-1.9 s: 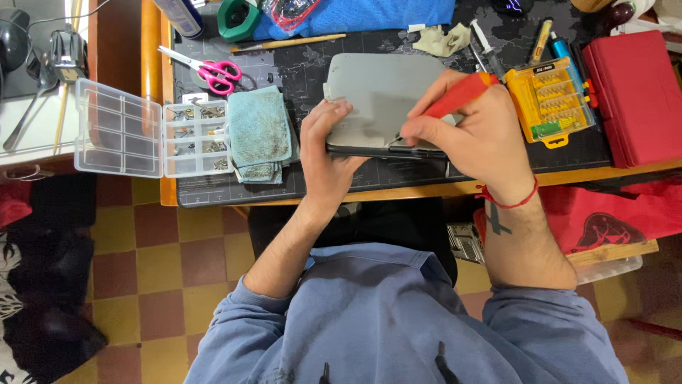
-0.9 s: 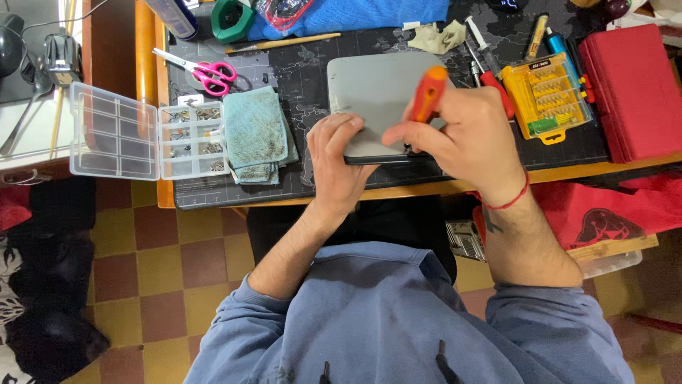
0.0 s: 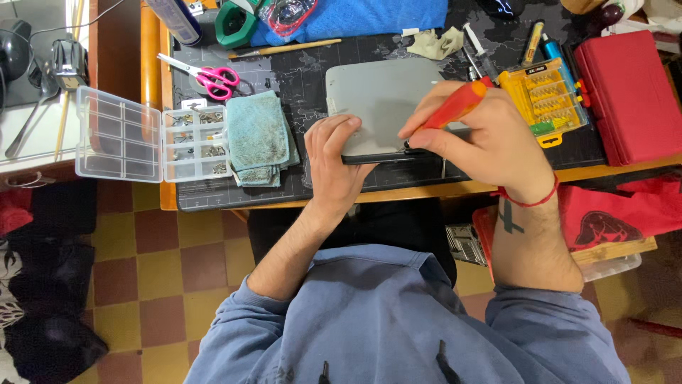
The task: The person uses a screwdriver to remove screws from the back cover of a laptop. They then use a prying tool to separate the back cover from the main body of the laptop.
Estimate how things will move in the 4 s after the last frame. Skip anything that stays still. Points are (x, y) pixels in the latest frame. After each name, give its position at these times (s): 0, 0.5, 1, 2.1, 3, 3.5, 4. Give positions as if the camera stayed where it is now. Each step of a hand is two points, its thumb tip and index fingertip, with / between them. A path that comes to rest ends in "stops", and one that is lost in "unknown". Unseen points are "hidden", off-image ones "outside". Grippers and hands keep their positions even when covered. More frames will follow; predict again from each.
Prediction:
gray laptop: (386, 110) (371, 113) (373, 113) (375, 109) (386, 96) (376, 98) (371, 99)
red and orange screwdriver: (450, 111) (421, 98) (417, 114) (404, 122) (414, 184) (414, 113) (380, 91)
left hand: (387, 151)/(356, 122) (371, 155)/(345, 130) (374, 152)/(341, 128) (374, 151)/(339, 127) (378, 129)/(329, 98) (379, 133)/(333, 105) (372, 137)/(332, 109)
right hand: (408, 132)/(402, 134) (392, 118)/(395, 128) (389, 137)/(393, 137) (376, 145)/(385, 143) (388, 163)/(387, 151) (369, 123)/(371, 122) (353, 117)/(352, 127)

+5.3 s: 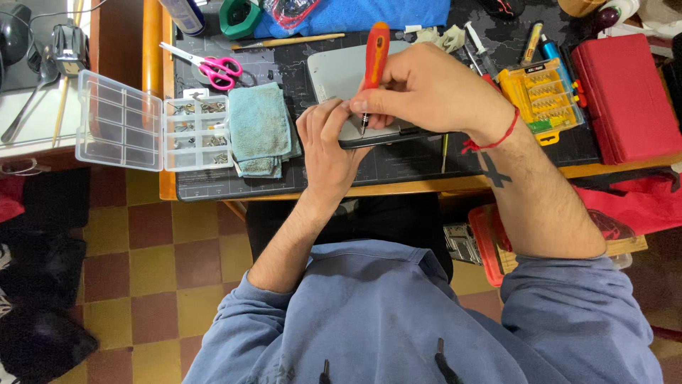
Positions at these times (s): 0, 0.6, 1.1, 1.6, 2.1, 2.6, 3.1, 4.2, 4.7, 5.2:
red and orange screwdriver: (373, 71) (371, 99) (375, 134) (375, 184) (391, 161) (405, 105) (401, 98) (393, 150) (391, 177) (409, 84)
left hand: (380, 128)/(346, 109) (375, 134)/(336, 101) (361, 138)/(328, 91) (363, 120)/(321, 85) (359, 121)/(306, 78) (369, 130)/(314, 88) (370, 134)/(311, 95) (363, 130)/(304, 87) (367, 123)/(308, 80) (380, 127)/(318, 86)
right hand: (354, 106)/(360, 116) (346, 131)/(362, 128) (344, 144)/(358, 131) (350, 160)/(350, 149) (357, 152)/(357, 136) (368, 112)/(367, 114) (366, 119)/(371, 123) (355, 149)/(365, 134) (357, 158)/(368, 142) (379, 101)/(378, 111)

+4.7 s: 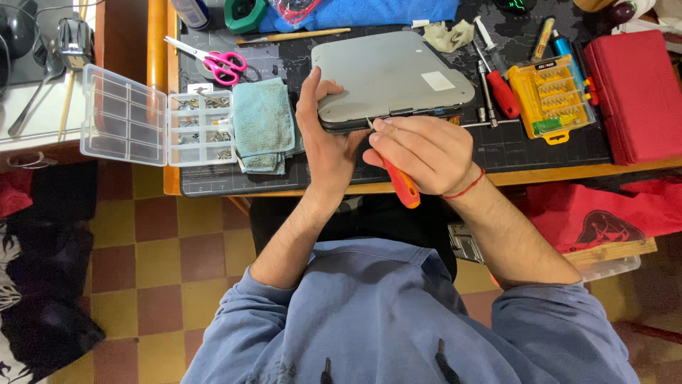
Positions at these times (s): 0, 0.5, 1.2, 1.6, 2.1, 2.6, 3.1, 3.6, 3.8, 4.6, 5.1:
gray laptop: (389, 81) (380, 84) (375, 87) (362, 93) (360, 91) (366, 95) (370, 95) (374, 91) (374, 95) (372, 99) (366, 83)
red and orange screwdriver: (396, 174) (416, 79) (441, 71) (465, 74) (465, 84) (464, 86) (496, 131) (499, 145) (493, 128) (467, 109) (473, 104)
left hand: (373, 119)/(313, 74) (386, 123)/(323, 80) (375, 130)/(325, 90) (388, 145)/(340, 123) (407, 127)/(384, 134) (409, 126)/(392, 122) (393, 126)/(393, 122) (395, 121)/(397, 120) (408, 146)/(398, 131) (401, 152)/(401, 119) (400, 140)/(365, 110)
right hand: (363, 154)/(373, 138) (385, 96)/(384, 107) (406, 83)/(399, 96) (444, 76)/(425, 87) (456, 82)/(432, 92) (454, 85)/(433, 94) (480, 140)/(452, 136) (467, 147)/(453, 145) (469, 130)/(455, 131) (449, 106)/(436, 109) (458, 101)/(442, 97)

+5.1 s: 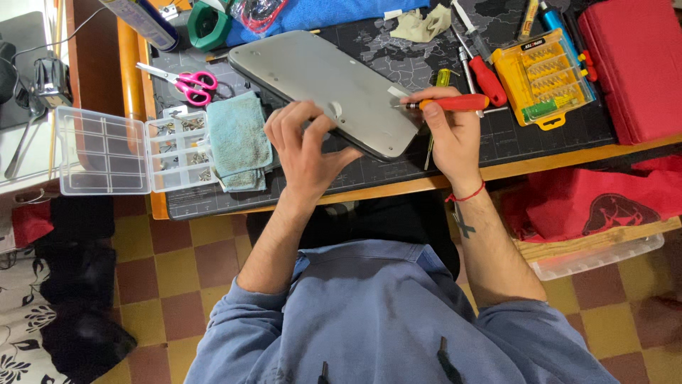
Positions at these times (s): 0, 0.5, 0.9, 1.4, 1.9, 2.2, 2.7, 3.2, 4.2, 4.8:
gray laptop: (328, 94) (331, 104) (339, 106) (341, 107) (340, 101) (344, 101) (351, 98) (342, 97) (344, 100) (350, 107)
red and orange screwdriver: (444, 103) (434, 103) (440, 100) (441, 97) (435, 90) (435, 90) (438, 66) (413, 49) (377, 33) (378, 37)
left hand: (370, 149)/(330, 122) (362, 146)/(337, 121) (372, 161)/(371, 128) (348, 177)/(375, 125) (366, 189)/(377, 132) (264, 93)/(254, 72) (273, 102)/(270, 83) (280, 131)/(271, 114) (299, 73)/(294, 52) (307, 52)/(289, 57)
right hand: (427, 102)/(412, 98) (417, 100)/(405, 98) (426, 93)/(409, 96) (425, 94)/(410, 101) (418, 85)/(401, 95) (426, 85)/(408, 96) (425, 62)/(411, 73) (395, 47)/(384, 65) (356, 38)/(345, 27) (367, 33)/(357, 26)

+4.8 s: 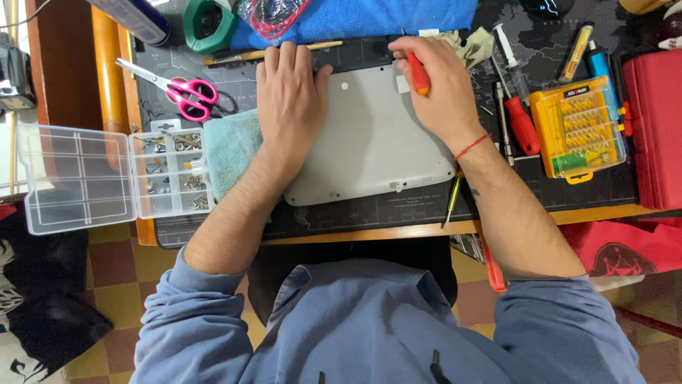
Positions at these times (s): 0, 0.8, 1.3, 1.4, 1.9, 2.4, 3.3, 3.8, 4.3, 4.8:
red and orange screwdriver: (416, 68) (411, 72) (410, 72) (409, 73) (381, 121) (335, 202) (366, 212) (356, 223) (355, 227) (357, 218)
left hand: (328, 68)/(307, 73) (316, 61)/(305, 72) (318, 60)/(309, 71) (320, 62)/(313, 80) (295, 128)/(292, 138) (297, 222)/(291, 179) (291, 217)/(291, 219) (293, 217)/(292, 220) (295, 219)/(289, 222) (317, 218)/(300, 173)
right hand: (404, 62)/(393, 52) (400, 63)/(390, 56) (400, 65)/(389, 56) (400, 65)/(389, 57) (363, 123)/(346, 106) (312, 206)/(302, 197) (342, 214)/(343, 196) (331, 221)/(339, 218) (328, 223)/(337, 222) (333, 219)/(333, 209)

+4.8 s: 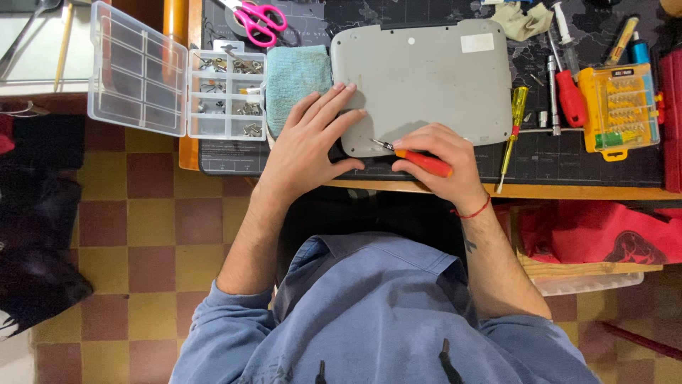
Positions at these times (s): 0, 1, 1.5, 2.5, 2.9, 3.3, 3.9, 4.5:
gray laptop: (421, 89) (421, 83) (420, 82) (428, 78) (438, 82) (433, 81) stops
red and orange screwdriver: (417, 159) (457, 139) (470, 139) (472, 146) (493, 130) (507, 114) (498, 99) (472, 95)
left hand: (364, 166)/(361, 112) (361, 144)/(361, 125) (377, 149)/(377, 119) (384, 144)/(386, 108) (403, 145)/(395, 109) (403, 143)/(390, 107) stops
right hand: (391, 159)/(395, 147) (428, 139)/(439, 125) (445, 137)/(457, 130) (440, 148)/(451, 136) (460, 138)/(476, 125) (472, 125)/(490, 111) (467, 112)/(479, 100) (450, 118)/(464, 98)

